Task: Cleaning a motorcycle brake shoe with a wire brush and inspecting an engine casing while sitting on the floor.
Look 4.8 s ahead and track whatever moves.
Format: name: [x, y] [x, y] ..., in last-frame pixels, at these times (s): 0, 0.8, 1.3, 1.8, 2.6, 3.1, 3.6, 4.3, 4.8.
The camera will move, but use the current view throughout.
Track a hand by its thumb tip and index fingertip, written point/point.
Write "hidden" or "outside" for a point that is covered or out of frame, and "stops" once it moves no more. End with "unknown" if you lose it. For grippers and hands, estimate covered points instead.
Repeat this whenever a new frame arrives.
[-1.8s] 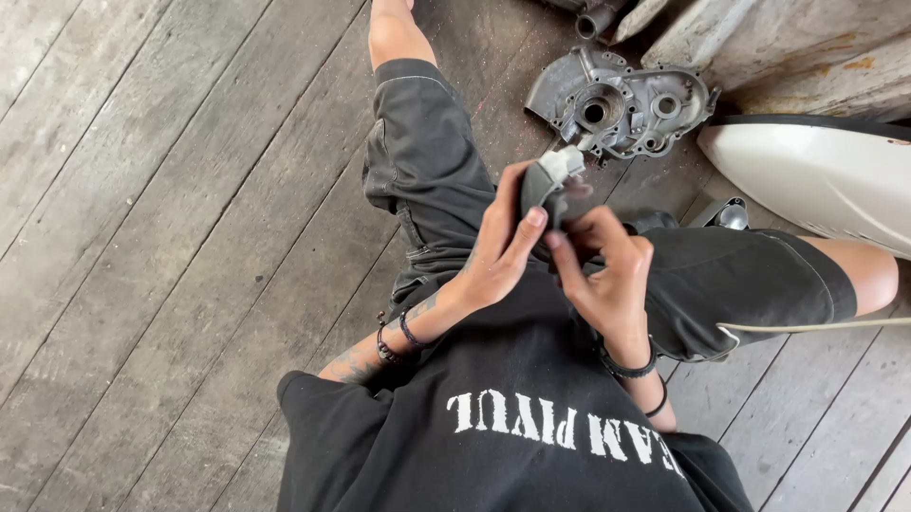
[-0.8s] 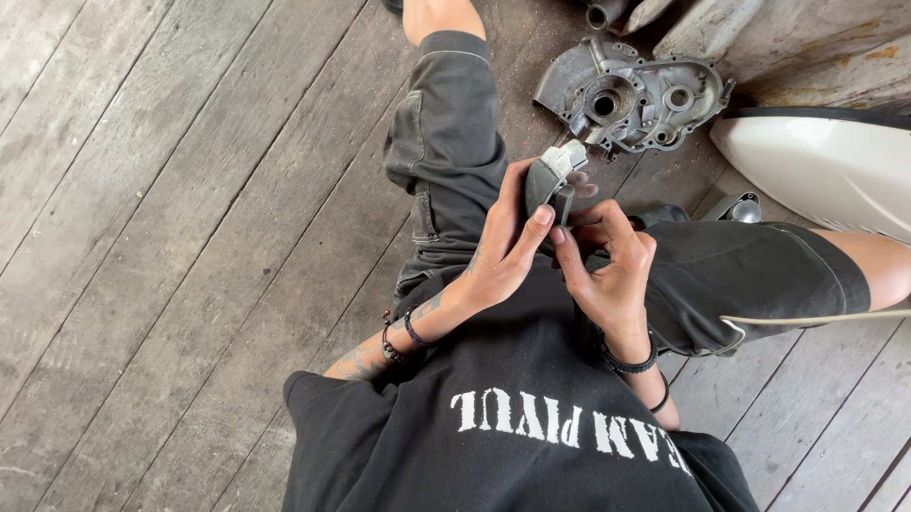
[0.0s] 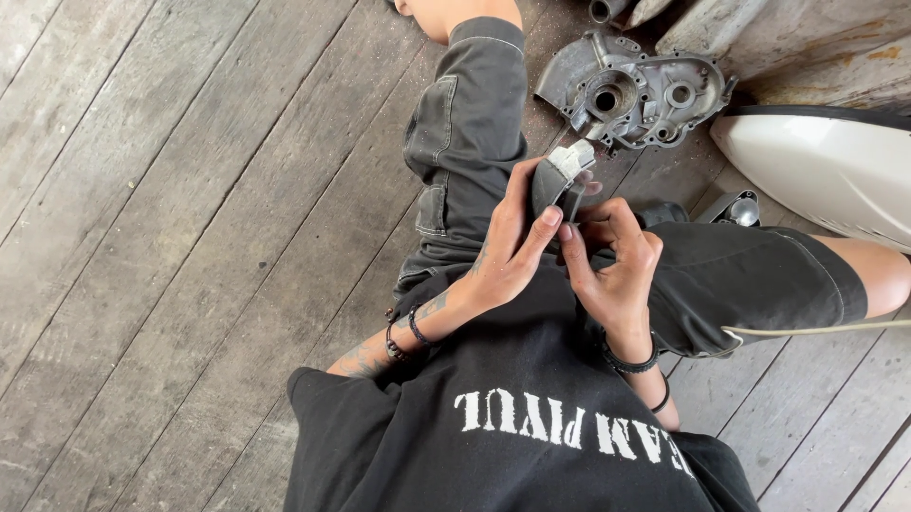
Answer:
curved metal brake shoe: [555, 182] [552, 182] [533, 176] [514, 188] [571, 192] [585, 254] [639, 248] [666, 242] [660, 249]
black wire brush: [571, 209] [565, 215] [553, 222] [584, 230] [658, 274] [699, 284] [765, 296] [783, 322] [772, 319]
left hand: [566, 210]/[570, 163] [552, 210]/[559, 164] [539, 195]/[545, 148] [503, 178]/[517, 124] [586, 206]/[608, 119] [606, 245]/[642, 212] [573, 232]/[619, 194] [588, 242]/[600, 253] [597, 248]/[614, 253]
right hand: [565, 220]/[575, 222] [558, 228]/[572, 231] [547, 232]/[563, 235] [577, 233]/[591, 233] [598, 298]/[607, 264] [681, 286]/[674, 243] [735, 292]/[728, 260] [763, 320]/[755, 263] [743, 328]/[737, 268]

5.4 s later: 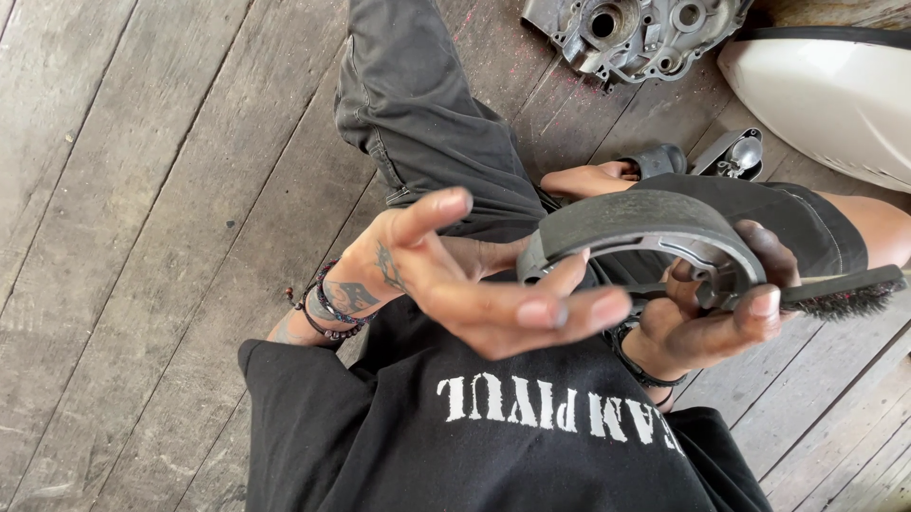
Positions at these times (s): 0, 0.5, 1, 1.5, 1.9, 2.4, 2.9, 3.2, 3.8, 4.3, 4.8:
curved metal brake shoe: [655, 225] [663, 231] [657, 228] [658, 232] [652, 227] [654, 225] [654, 219] [647, 219] [633, 232] [625, 239] [623, 238]
black wire brush: [797, 293] [804, 307] [800, 306] [797, 305] [796, 306] [787, 304] [784, 297] [772, 295] [748, 263] [737, 270] [732, 286]
left hand: [583, 229]/[631, 295] [575, 222]/[604, 311] [575, 224]/[617, 259] [583, 230]/[594, 298] [574, 221]/[594, 267] [591, 222]/[618, 235] [594, 218]/[631, 240] [590, 240]/[634, 244] [593, 226]/[617, 239] [568, 241]/[589, 267] [567, 254]/[587, 257]
right hand: [694, 285]/[763, 299] [794, 341]/[772, 248] [783, 321]/[768, 249] [780, 319]/[764, 244] [771, 334]/[753, 244] [763, 326]/[752, 250] [758, 307]/[739, 236] [738, 308]/[724, 247] [728, 290]/[674, 208] [694, 290]/[661, 218] [691, 303]/[666, 222]

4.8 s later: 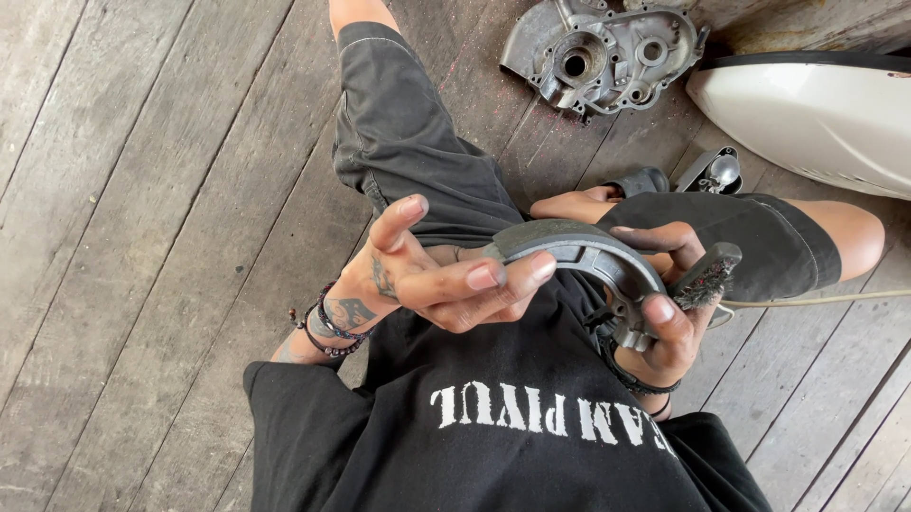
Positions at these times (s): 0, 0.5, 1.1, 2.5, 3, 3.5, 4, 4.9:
curved metal brake shoe: [591, 246] [576, 244] [580, 218] [580, 220] [573, 214] [639, 217] [628, 193] [631, 275]
black wire brush: [695, 284] [686, 283] [695, 277] [683, 285] [680, 290] [726, 292] [712, 280] [675, 315]
left hand: [542, 264]/[554, 263] [534, 237]/[534, 274] [584, 205]/[613, 238] [590, 247]/[603, 245] [591, 251]/[611, 248] [554, 241]/[530, 167] [520, 222]/[574, 221] [513, 329]/[563, 258]
right hand: [658, 302]/[632, 231] [643, 306]/[625, 240] [656, 280]/[639, 223] [636, 288]/[624, 227] [633, 292]/[624, 227] [618, 277]/[703, 292] [684, 275]/[681, 209] [632, 240]/[657, 222]

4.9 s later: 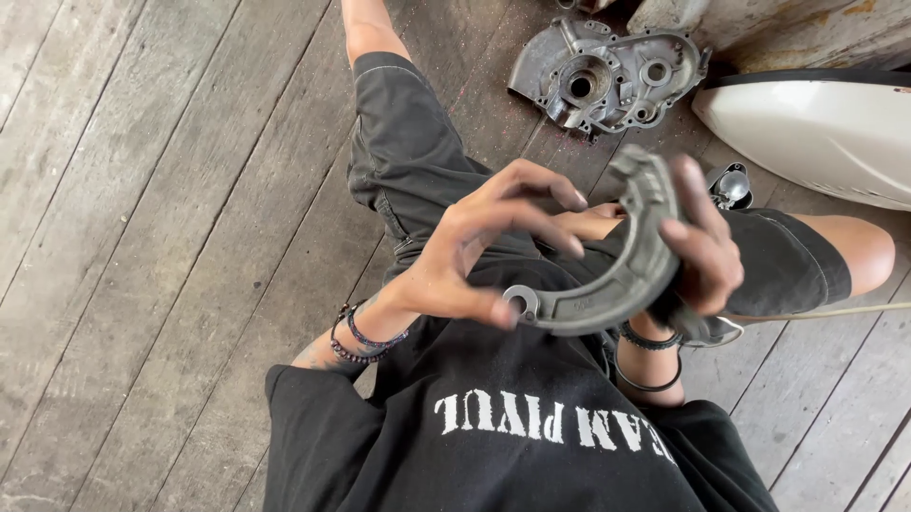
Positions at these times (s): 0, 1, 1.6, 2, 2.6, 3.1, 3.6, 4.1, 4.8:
curved metal brake shoe: [636, 277] [630, 213] [611, 188] [611, 188] [682, 151] outside outside outside outside
black wire brush: [680, 316] [689, 234] [694, 235] [694, 228] [712, 207] [893, 33] outside [805, 5] outside
left hand: [519, 325]/[567, 259] [599, 264]/[609, 249] [582, 235]/[575, 228] [563, 239]/[583, 207] [561, 120]/[641, 112] outside outside outside outside
right hand: [637, 243]/[661, 226] [634, 177]/[716, 144] [620, 219]/[623, 162] [636, 200]/[635, 150] [678, 188]/[733, 153] [795, 47]/outside outside outside outside

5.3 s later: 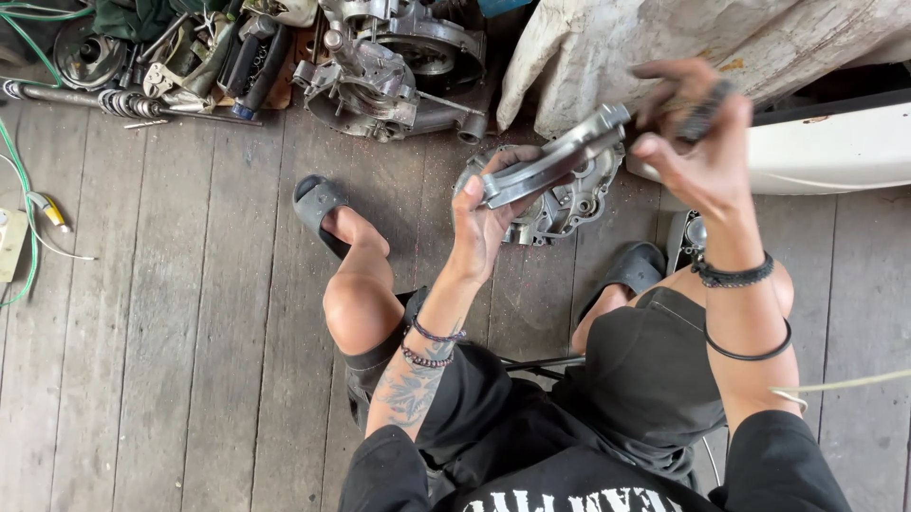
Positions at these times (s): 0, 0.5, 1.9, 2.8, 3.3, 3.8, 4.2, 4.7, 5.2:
curved metal brake shoe: [552, 161] [592, 152] [535, 169] [528, 168] [514, 166] [527, 196] [500, 183] [542, 203] [542, 205]
black wire brush: [697, 111] [716, 123] [629, 126] [563, 171] [682, 114] [624, 168] [613, 170] [683, 116] [719, 105]
left hand: [475, 182]/[535, 155] [374, 303]/[370, 300] [428, 170]/[549, 134] [510, 216]/[547, 142] [471, 219]/[532, 126] [592, 281]/[535, 125] [568, 282]/[502, 108] [576, 267]/[564, 139] [573, 273]/[562, 143]
right hand: [625, 143]/[638, 69] [648, 109]/[637, 112] [576, 130]/[577, 130] [555, 176]/[564, 173] [612, 110]/[638, 107] [577, 154]/[598, 153] [572, 160]/[592, 159] [606, 136]/[607, 128] [628, 97]/[652, 99]

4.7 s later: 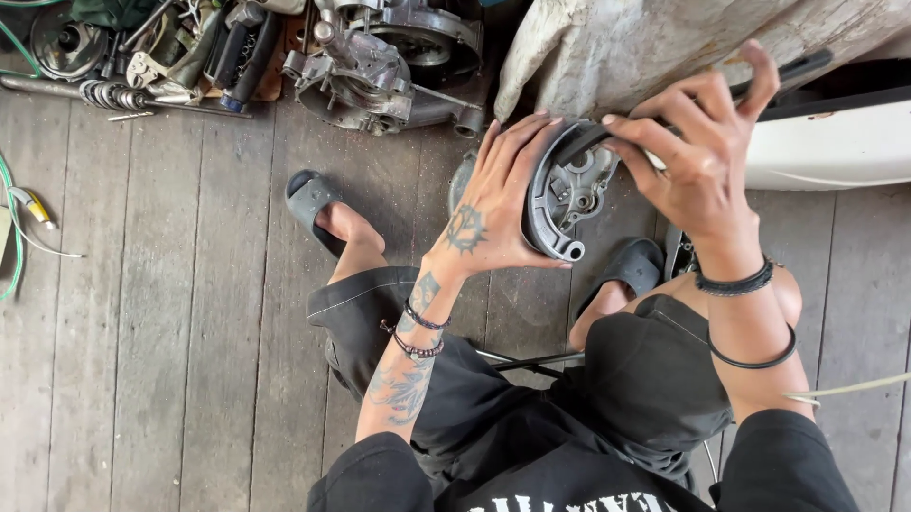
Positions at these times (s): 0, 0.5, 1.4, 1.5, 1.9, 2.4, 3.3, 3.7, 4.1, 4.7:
curved metal brake shoe: [537, 192] [537, 195] [518, 159] [515, 156] [496, 156] [512, 177] [510, 187] [511, 172] [499, 162] [480, 154]
black wire brush: [683, 104] [721, 94] [635, 207] [662, 197] [676, 164] [639, 165] [643, 158] [658, 143] [673, 133] [598, 180]
left hand: [570, 259]/[560, 126] [567, 265]/[559, 130] [579, 210]/[521, 97] [578, 210]/[516, 94] [573, 227]/[513, 93] [562, 221]/[534, 188] [557, 226]/[524, 193] [548, 196]/[523, 167] [544, 183]/[507, 153] [531, 178]/[491, 139]
right hand: [604, 124]/[605, 116] [627, 84]/[652, 86] [604, 225]/[604, 203] [626, 218]/[626, 197] [631, 175]/[645, 149] [593, 193]/[612, 174] [577, 218]/[606, 184] [579, 201]/[611, 162] [559, 185]/[599, 152] [547, 185]/[580, 171]

